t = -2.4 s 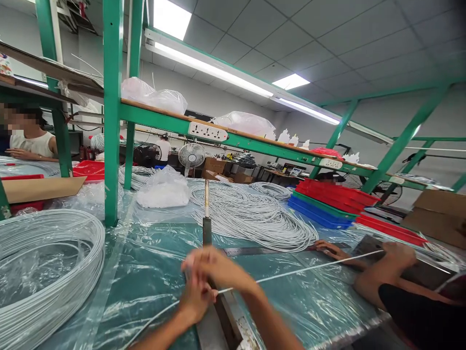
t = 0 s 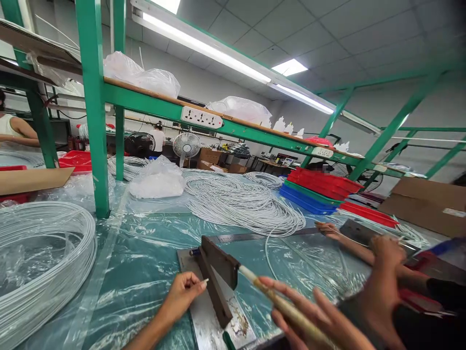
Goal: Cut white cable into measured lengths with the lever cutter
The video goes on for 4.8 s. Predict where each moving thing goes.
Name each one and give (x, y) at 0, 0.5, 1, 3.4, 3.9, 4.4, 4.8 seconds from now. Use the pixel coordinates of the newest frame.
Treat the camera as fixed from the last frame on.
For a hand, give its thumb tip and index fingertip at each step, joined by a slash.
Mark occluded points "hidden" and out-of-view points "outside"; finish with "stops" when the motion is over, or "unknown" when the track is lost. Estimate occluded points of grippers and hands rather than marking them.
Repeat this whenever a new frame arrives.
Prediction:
cutter lever with blade: (246, 273) (204, 205) (200, 205) (200, 205) (200, 205) (209, 206) (244, 271)
white cable: (202, 283) (199, 300) (159, 255) (212, 281) (212, 280) (209, 280) (208, 280)
left hand: (208, 279)/(198, 290) (201, 296)/(201, 316) (165, 236)/(171, 245) (215, 283)/(214, 287) (210, 281)/(210, 290) (210, 279)/(204, 284) (207, 279)/(203, 284)
right hand: (308, 267)/(260, 269) (213, 173)/(204, 179) (184, 235)/(180, 233) unknown

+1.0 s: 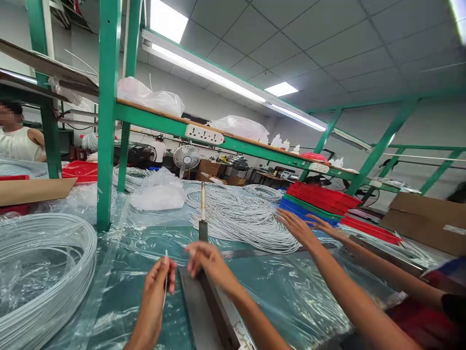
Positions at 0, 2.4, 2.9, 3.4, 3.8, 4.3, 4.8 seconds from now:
cutter lever with blade: (203, 219) (203, 219) (203, 219) (213, 220) (251, 292) (254, 318) (252, 291)
white cable: (165, 272) (217, 303) (217, 301) (213, 301) (213, 301) (213, 301) (207, 299)
left hand: (172, 253)/(177, 262) (221, 306)/(219, 310) (215, 303)/(215, 313) (214, 301)/(208, 306) (211, 301)/(207, 306) (211, 302)/(207, 306) (212, 296)/(206, 310)

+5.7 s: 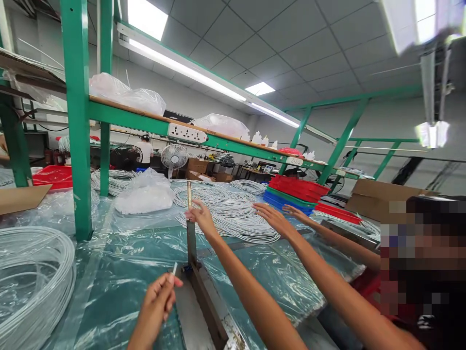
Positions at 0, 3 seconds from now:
right hand: (187, 208)/(187, 205) (192, 231)/(189, 244)

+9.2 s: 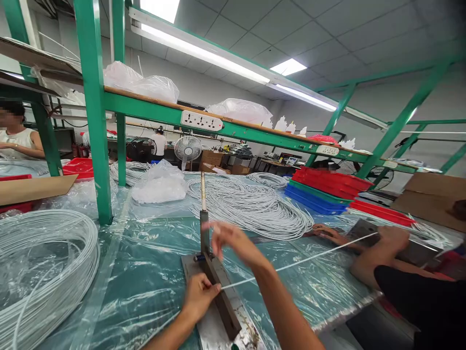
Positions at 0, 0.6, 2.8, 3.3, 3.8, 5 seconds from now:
white cable: hidden (215, 286) hidden hidden (245, 258) hidden
right hand: (214, 228)/(204, 228) (221, 187)/(205, 196) unknown

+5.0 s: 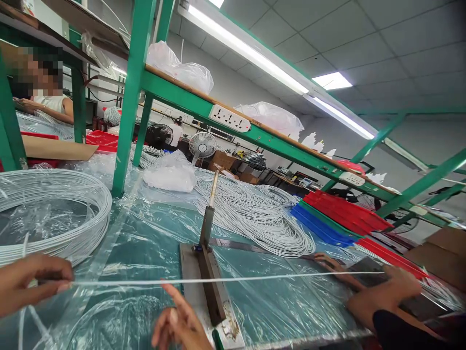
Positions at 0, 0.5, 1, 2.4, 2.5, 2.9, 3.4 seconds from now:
cutter lever with blade: (210, 207) (210, 207) (210, 207) hidden hidden hidden (238, 232)
white cable: hidden (183, 287) (203, 289) (204, 277) (205, 277) (205, 278) (207, 296)
right hand: (175, 313)/(158, 285) (137, 280)/(121, 309) (204, 242)/(193, 245) unknown

